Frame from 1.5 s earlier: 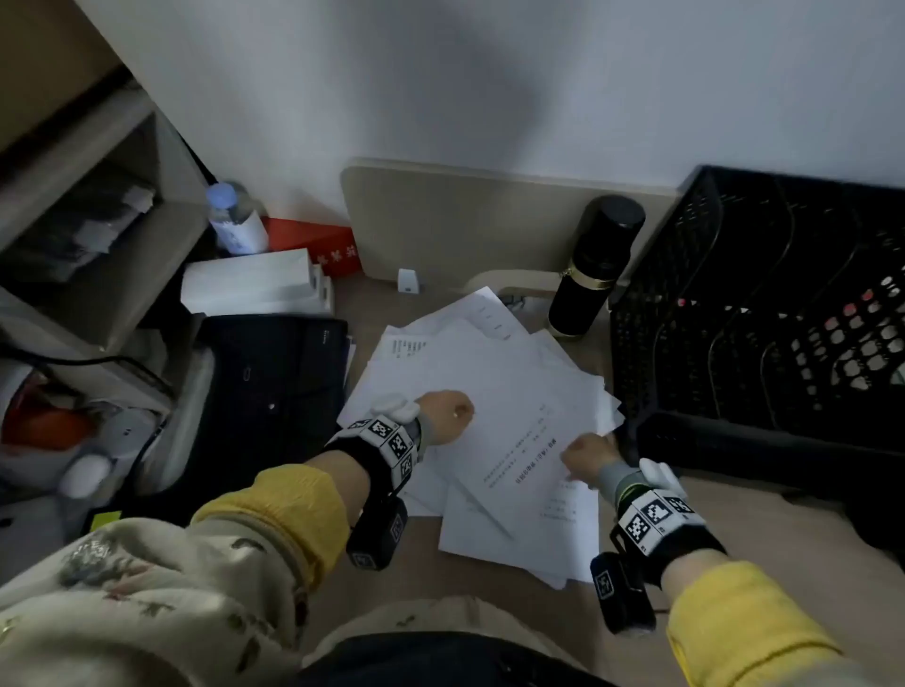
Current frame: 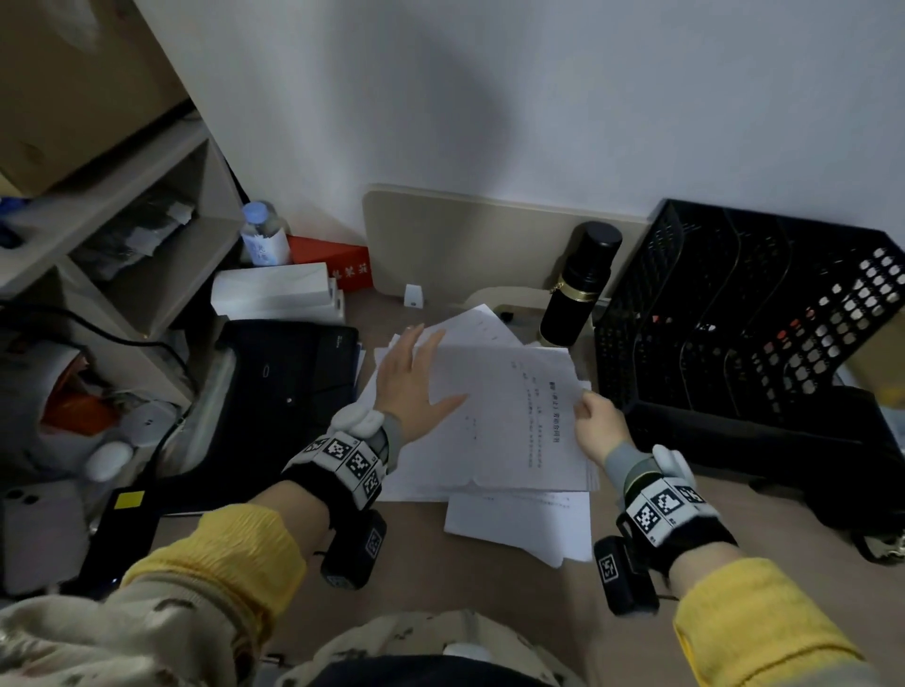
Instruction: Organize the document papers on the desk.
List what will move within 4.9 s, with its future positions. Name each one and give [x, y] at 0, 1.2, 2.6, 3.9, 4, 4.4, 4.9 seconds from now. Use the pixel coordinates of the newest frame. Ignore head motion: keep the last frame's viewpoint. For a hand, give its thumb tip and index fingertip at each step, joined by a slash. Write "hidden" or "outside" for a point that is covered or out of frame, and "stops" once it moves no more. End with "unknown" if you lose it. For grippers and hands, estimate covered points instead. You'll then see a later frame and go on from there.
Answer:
white document with a title and a few lines: [488, 418] [477, 406] [433, 433] [429, 439] [431, 438] [409, 421] [414, 409]
white document with dense paragraphs: [523, 518] [523, 518] [523, 518] [525, 446] [525, 446] [561, 401] [542, 392]
left hand: [465, 391]/[437, 330] [447, 376]/[444, 382] [408, 415]/[400, 416] [404, 423]/[394, 424] [405, 423]/[395, 425] [373, 404]/[363, 407] [400, 403]/[393, 403]
right hand: [578, 414]/[564, 409] [538, 396]/[534, 389] [572, 465]/[584, 456] [533, 456]/[534, 456] [532, 459]/[526, 461] [598, 423]/[590, 424] [596, 407]/[588, 402]

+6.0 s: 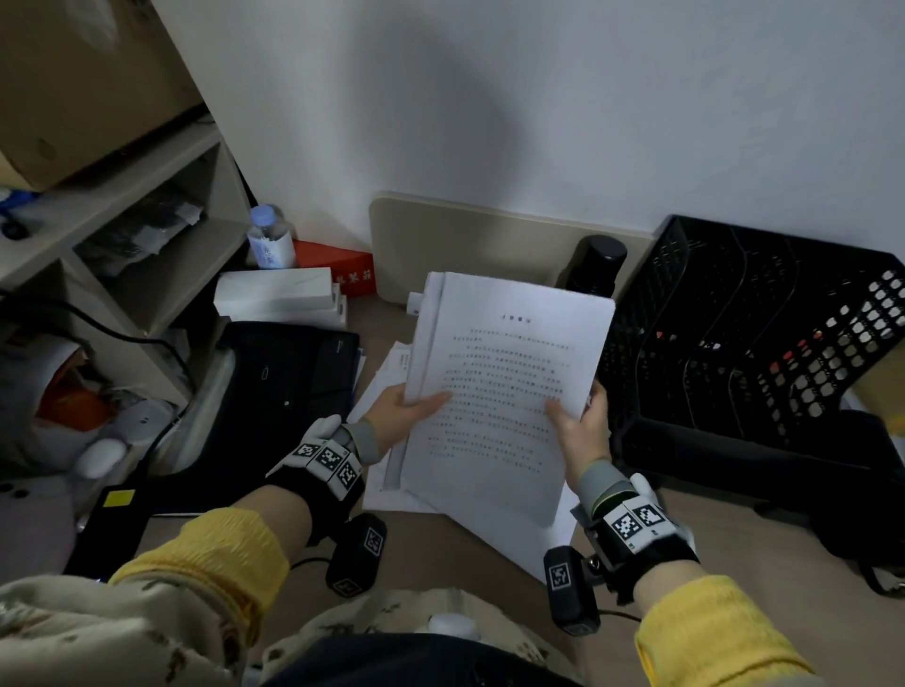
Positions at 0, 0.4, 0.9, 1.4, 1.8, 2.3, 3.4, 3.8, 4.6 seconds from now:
white document with dense paragraphs: [505, 397] [485, 404] [476, 413] [437, 443] [436, 450] [435, 450] [424, 422] [434, 486] [394, 384]
white contract with a title cover page: [523, 538] [523, 538] [523, 538] [523, 538] [531, 437] [528, 449] [498, 406] [451, 353] [466, 360]
left hand: [445, 397]/[451, 391] [454, 412]/[449, 397] [447, 411]/[449, 404] [413, 431]/[406, 429] [408, 437]/[399, 438] [406, 434]/[397, 437] [400, 410]/[397, 411] [407, 421]/[406, 420] [407, 420]/[403, 418]
right hand: [547, 402]/[572, 376] [518, 415]/[524, 400] [522, 417]/[523, 409] [561, 457]/[571, 439] [552, 465]/[569, 451] [549, 472]/[567, 469] [570, 367]/[538, 328] [541, 344]/[523, 306] [566, 349]/[558, 355]

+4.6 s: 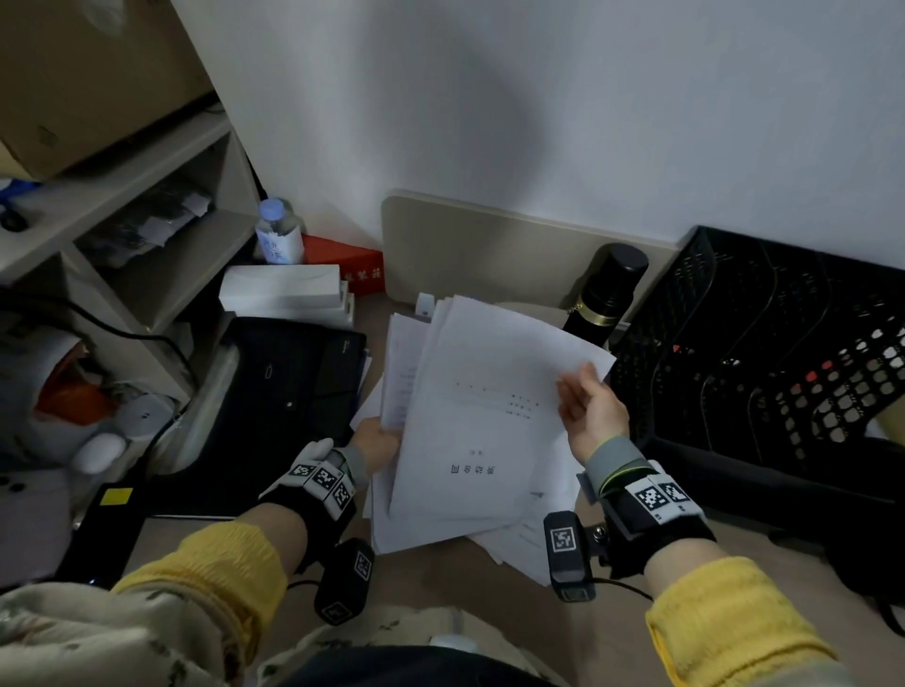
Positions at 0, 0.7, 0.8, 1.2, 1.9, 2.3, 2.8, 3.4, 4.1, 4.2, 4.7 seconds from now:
white document with dense paragraphs: [400, 390] [422, 437] [422, 439] [398, 433] [444, 448] [446, 496] hidden hidden hidden hidden hidden
white contract with a title cover page: [488, 414] [515, 447] [520, 447] [498, 440] [509, 401] [461, 408] [450, 413] [431, 430] stops
white document with bold highlighted headings: hidden hidden hidden hidden hidden hidden hidden [511, 421] [510, 415] [510, 417] [546, 365]
left hand: [411, 429]/[408, 425] [414, 423]/[410, 422] [414, 424]/[410, 423] [408, 418]/[404, 417] [409, 409]/[408, 415] [430, 407]/[423, 411] [412, 399]/[409, 396] [393, 405]/[387, 404] [385, 406]/[379, 408] [384, 406]/[378, 409] [379, 398]/[375, 400]
right hand: [581, 364]/[573, 370] [585, 432]/[580, 439] [584, 445]/[581, 451] [560, 477]/[567, 477] [533, 456]/[535, 462] [476, 469]/[467, 468] [535, 446]/[539, 451] [524, 479]/[534, 465] [532, 460]/[535, 463] [525, 461]/[527, 467] [590, 426]/[578, 413]

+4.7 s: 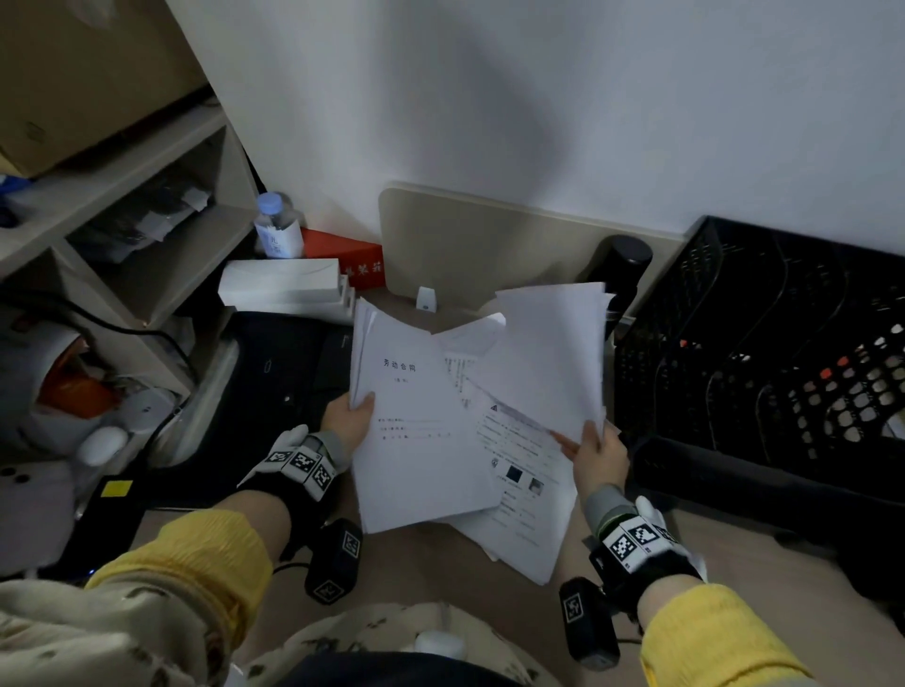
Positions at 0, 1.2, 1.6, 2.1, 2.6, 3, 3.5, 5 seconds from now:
white contract with a title cover page: [419, 425] [392, 417] [400, 418] hidden hidden hidden hidden hidden
white document with bold highlighted headings: [544, 361] [473, 420] [489, 416] [494, 408] [483, 405] [492, 396] [481, 409] [431, 434]
white worksheet with small pictures: [520, 484] [520, 484] [520, 484] [520, 484] [520, 484] [520, 484] [520, 484] [585, 396]
left hand: [374, 394]/[371, 395] [410, 372]/[413, 396] [422, 358]/[431, 375] [445, 410]/[447, 392] [445, 401]/[445, 390] [453, 417]/[453, 393] [446, 421]/[447, 409] [393, 425]/[392, 416]
right hand: [589, 425]/[577, 411] [524, 469]/[524, 446] [528, 452]/[538, 425] [525, 434]/[541, 413] [507, 424]/[515, 415] [516, 423]/[526, 407] [517, 436]/[522, 428] [616, 442]/[613, 443]

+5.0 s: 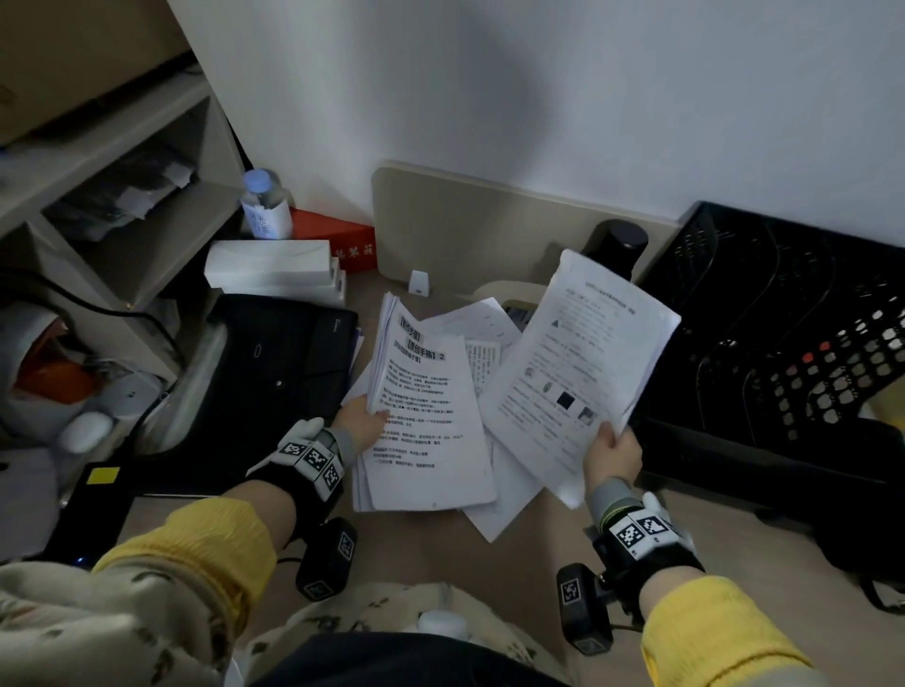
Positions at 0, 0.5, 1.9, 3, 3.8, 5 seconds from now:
white document with bold highlighted headings: [427, 418] [394, 407] hidden hidden hidden hidden
white worksheet with small pictures: [580, 380] [502, 389] [420, 420] [426, 425] [422, 444] [415, 447]
creased sheet with columns of text: [484, 361] [484, 361] [484, 361] [526, 417] [517, 449] [531, 405]
right hand: [610, 425]/[607, 426] [552, 419]/[556, 417] [504, 447]/[521, 429] [566, 457]/[561, 466] [522, 524]/[526, 496] [569, 475]/[558, 458]

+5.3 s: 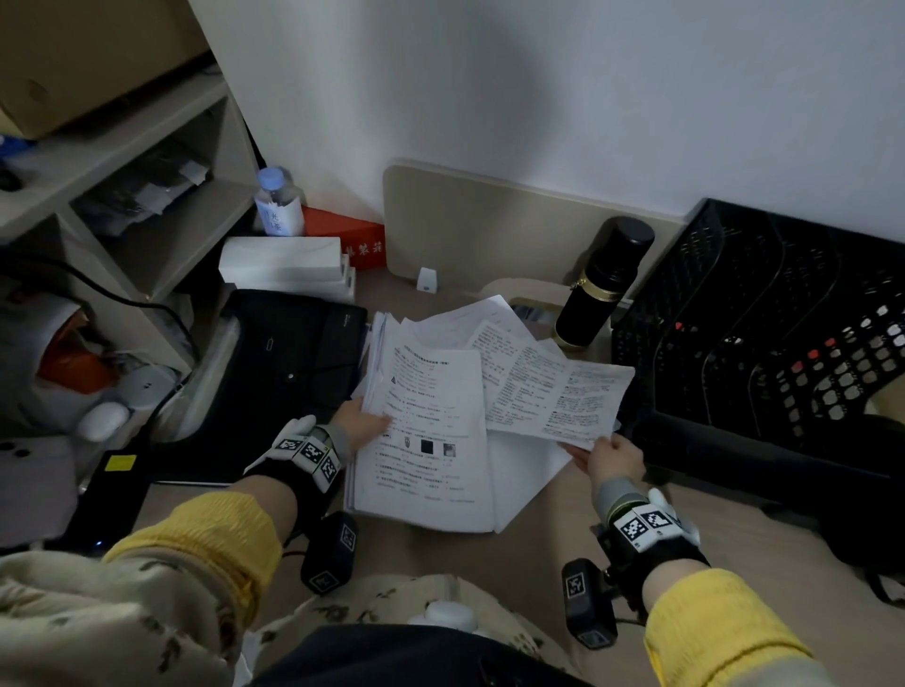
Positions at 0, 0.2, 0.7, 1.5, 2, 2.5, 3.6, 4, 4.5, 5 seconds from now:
white worksheet with small pictures: [427, 435] [417, 425] [388, 395] [388, 386] [390, 391] [388, 398] [407, 440] [403, 403] [433, 322] [416, 346]
creased sheet with columns of text: [544, 390] [543, 389] [538, 390] [534, 384] [522, 383] [520, 383] [481, 374] [521, 377] [466, 453] [482, 417]
left hand: [394, 420]/[381, 408] [375, 415]/[371, 402] [341, 386]/[338, 375] [343, 376]/[340, 366] [346, 380]/[344, 372] [344, 385]/[341, 377] [395, 395]/[385, 381] [392, 389]/[388, 382] [410, 400]/[408, 387] [417, 407]/[416, 397]
right hand: [598, 442]/[585, 427] [602, 439]/[589, 426] [605, 451]/[594, 433] [592, 454]/[583, 430] [546, 435]/[541, 426] [559, 446]/[554, 424] [542, 422]/[533, 427] [548, 417]/[550, 419] [532, 405]/[524, 409] [546, 411]/[540, 404]

